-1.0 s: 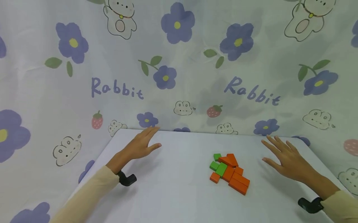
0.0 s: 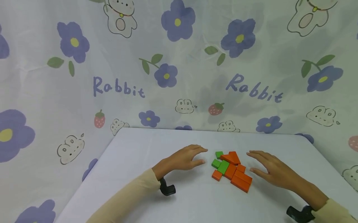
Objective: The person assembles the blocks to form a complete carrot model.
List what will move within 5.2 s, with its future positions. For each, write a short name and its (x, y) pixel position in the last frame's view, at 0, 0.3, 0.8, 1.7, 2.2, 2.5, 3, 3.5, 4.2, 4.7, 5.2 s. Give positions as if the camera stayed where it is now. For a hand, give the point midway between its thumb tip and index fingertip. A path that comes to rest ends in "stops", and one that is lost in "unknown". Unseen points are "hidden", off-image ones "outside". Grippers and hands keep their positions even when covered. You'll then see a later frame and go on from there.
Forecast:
orange rectangular block: (230, 172) (230, 172) (230, 172) (231, 171) (209, 160) (188, 158) (174, 160) (175, 160) (175, 161) (177, 161) (179, 160)
orange rectangular block: (240, 184) (240, 184) (240, 184) (240, 184) (240, 184) (240, 184) (240, 186) (240, 186) (239, 185) (239, 185) (228, 157)
left hand: (203, 158) (215, 165) (230, 174) (232, 174) (209, 163) (188, 162) (173, 164) (174, 162) stops
right hand: (248, 165) (245, 169) (243, 174) (241, 183) (241, 184) (241, 185) (240, 188) (241, 191) (236, 190) (236, 189) (226, 160)

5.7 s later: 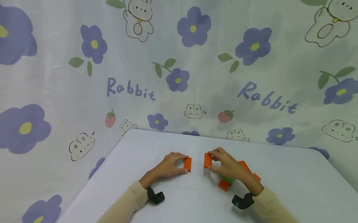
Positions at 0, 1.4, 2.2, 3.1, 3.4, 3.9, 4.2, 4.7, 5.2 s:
orange rectangular block: (208, 160) (195, 164) stops
orange rectangular block: (254, 189) (254, 189) hidden (254, 192) (254, 192) (254, 193) (252, 183) (234, 166) (215, 159)
right hand: (205, 163) (191, 167) (217, 173) (253, 197) (252, 198) (253, 198) (252, 189) (233, 171) (214, 164)

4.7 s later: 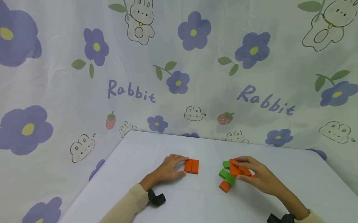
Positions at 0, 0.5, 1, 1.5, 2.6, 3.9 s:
orange rectangular block: (234, 167) (215, 161) (204, 164) (201, 166) stops
small orange square block: (225, 186) (225, 186) (225, 186) (225, 186) (225, 186) (219, 177)
right hand: (233, 173) (214, 166) (201, 168) (198, 171) (211, 173) (217, 183)

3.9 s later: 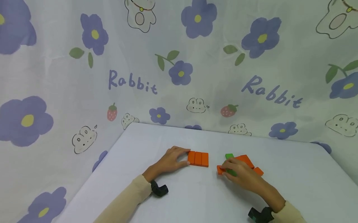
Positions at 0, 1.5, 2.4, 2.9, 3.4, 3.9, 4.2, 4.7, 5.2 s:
small orange square block: (221, 170) (193, 168) stops
right hand: (219, 175) (190, 172) (225, 161) (260, 168) (256, 176) (258, 174) (259, 174) (255, 175) (252, 172)

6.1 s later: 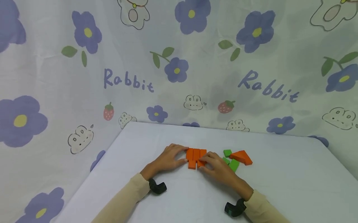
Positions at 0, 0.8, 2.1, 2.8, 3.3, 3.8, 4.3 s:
orange rectangular block: (246, 157) (246, 157) (248, 157) (248, 148) (228, 151) (211, 156) (203, 160)
right hand: (197, 166) (195, 168) (246, 160) (249, 152) (229, 156) (211, 161) (202, 164)

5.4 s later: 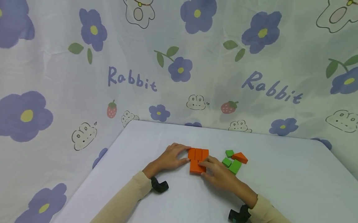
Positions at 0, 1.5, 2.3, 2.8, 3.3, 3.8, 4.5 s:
orange triangular block: (240, 157) (240, 157) (251, 169) (259, 176) (257, 176) (225, 179) (200, 175)
right hand: (197, 172) (197, 175) (228, 159) (254, 169) (256, 183) (226, 184) (201, 178)

